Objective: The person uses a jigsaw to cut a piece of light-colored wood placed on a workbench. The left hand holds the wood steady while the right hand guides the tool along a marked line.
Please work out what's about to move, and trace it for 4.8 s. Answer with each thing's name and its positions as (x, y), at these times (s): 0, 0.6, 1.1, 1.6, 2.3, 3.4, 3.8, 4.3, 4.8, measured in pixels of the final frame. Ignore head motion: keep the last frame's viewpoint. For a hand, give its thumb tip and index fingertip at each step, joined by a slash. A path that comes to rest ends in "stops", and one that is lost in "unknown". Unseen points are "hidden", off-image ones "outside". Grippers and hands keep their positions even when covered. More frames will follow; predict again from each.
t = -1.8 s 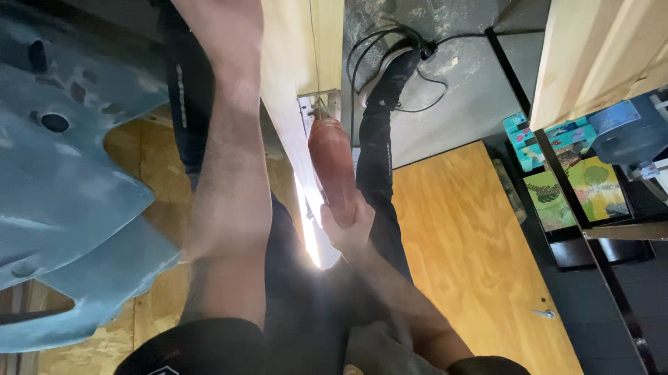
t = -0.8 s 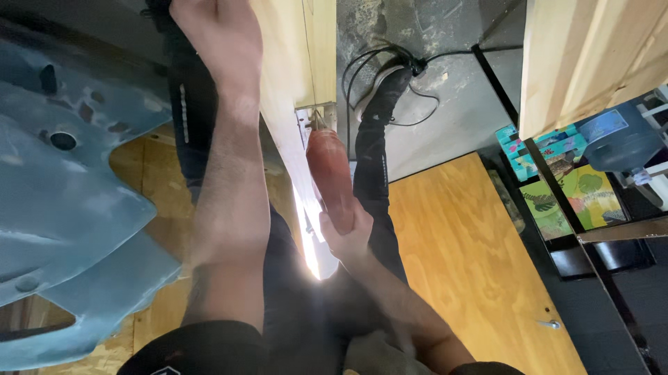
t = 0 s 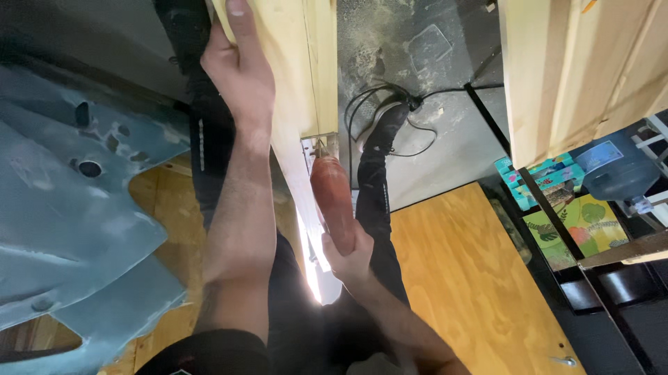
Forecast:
left hand: (232, 9)/outside (231, 10)/(247, 0) (233, 16)/outside (234, 17)/outside (233, 11)/(246, 5) (233, 8)/outside (234, 7)/(246, 6) (232, 12)/outside (229, 9)/outside

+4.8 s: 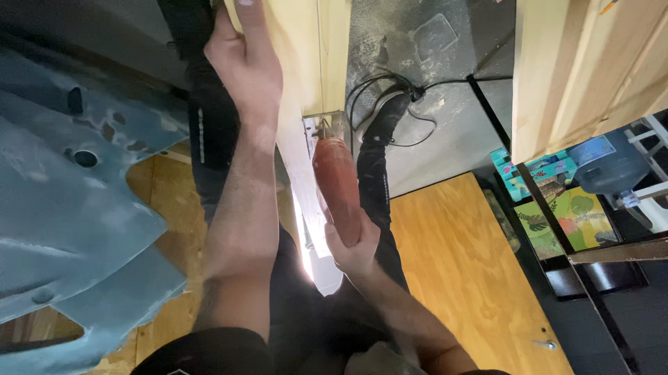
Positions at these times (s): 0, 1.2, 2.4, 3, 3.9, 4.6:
left hand: (241, 3)/outside (244, 1)/outside outside/(254, 1) outside outside outside/(258, 7)

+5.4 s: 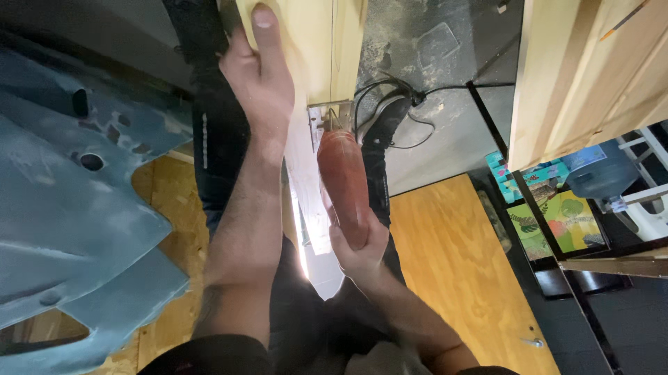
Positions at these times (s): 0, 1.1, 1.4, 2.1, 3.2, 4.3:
long light-colored wooden plank: (317, 112) (318, 111) (319, 110) (323, 122) stops
left hand: (259, 20)/(271, 19) (258, 17)/(273, 15) (268, 15)/(256, 1) (263, 28)/(258, 5) (270, 28)/(265, 23) (256, 18)/(271, 39)
right hand: (334, 225)/(343, 220) (333, 223)/(342, 210) (332, 223)/(339, 206) (333, 225)/(343, 210) (334, 231)/(341, 221) (333, 231)/(339, 220)

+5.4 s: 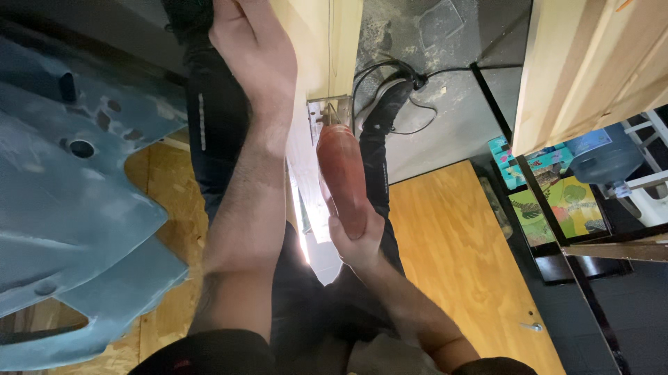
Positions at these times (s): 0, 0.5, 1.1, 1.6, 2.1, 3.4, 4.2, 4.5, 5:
left hand: outside/(261, 2) outside outside outside outside/(258, 13) outside/(254, 26) outside/(255, 20) outside/(256, 19) outside/(255, 13)

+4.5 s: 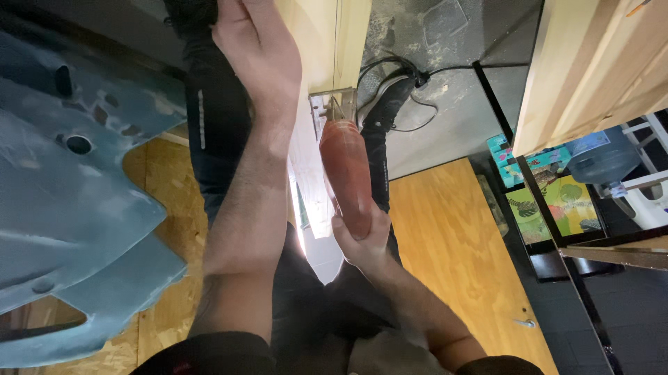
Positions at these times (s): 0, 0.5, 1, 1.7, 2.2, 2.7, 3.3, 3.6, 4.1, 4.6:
long light-colored wooden plank: (320, 94) (322, 93) (322, 92) (321, 90) (320, 89) (318, 86) (318, 85) (317, 83) stops
left hand: outside/(260, 17) outside/(259, 11) outside outside outside outside outside outside outside outside

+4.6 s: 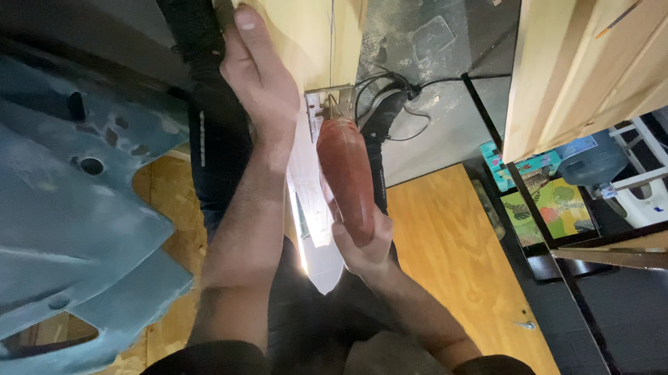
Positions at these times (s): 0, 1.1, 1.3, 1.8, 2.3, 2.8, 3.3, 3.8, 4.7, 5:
red corded jigsaw: (344, 171) (345, 167) (344, 166) (344, 165) (344, 163) (344, 161) (343, 161) (343, 165) (335, 190) (333, 190)
long light-colored wooden plank: (316, 106) (313, 100) (312, 98) (313, 97) (311, 93) (310, 92) (308, 93) (310, 102) (307, 135) (309, 134)
left hand: (242, 23)/(263, 23) (237, 20)/(265, 37) (237, 22)/(265, 31) (236, 19)/(263, 42) (235, 18)/(260, 51) (232, 18)/(261, 47) (229, 16)/outside (238, 31)/(269, 48) (256, 106)/(275, 125) (253, 77)/(268, 86)
right hand: (333, 223)/(341, 217) (335, 220)/(343, 219) (332, 220)/(339, 210) (335, 220)/(346, 221) (334, 219)/(345, 220) (330, 217)/(339, 217) (327, 210)/(333, 201) (329, 219)/(335, 198) (328, 231)/(328, 218) (325, 232)/(327, 215)

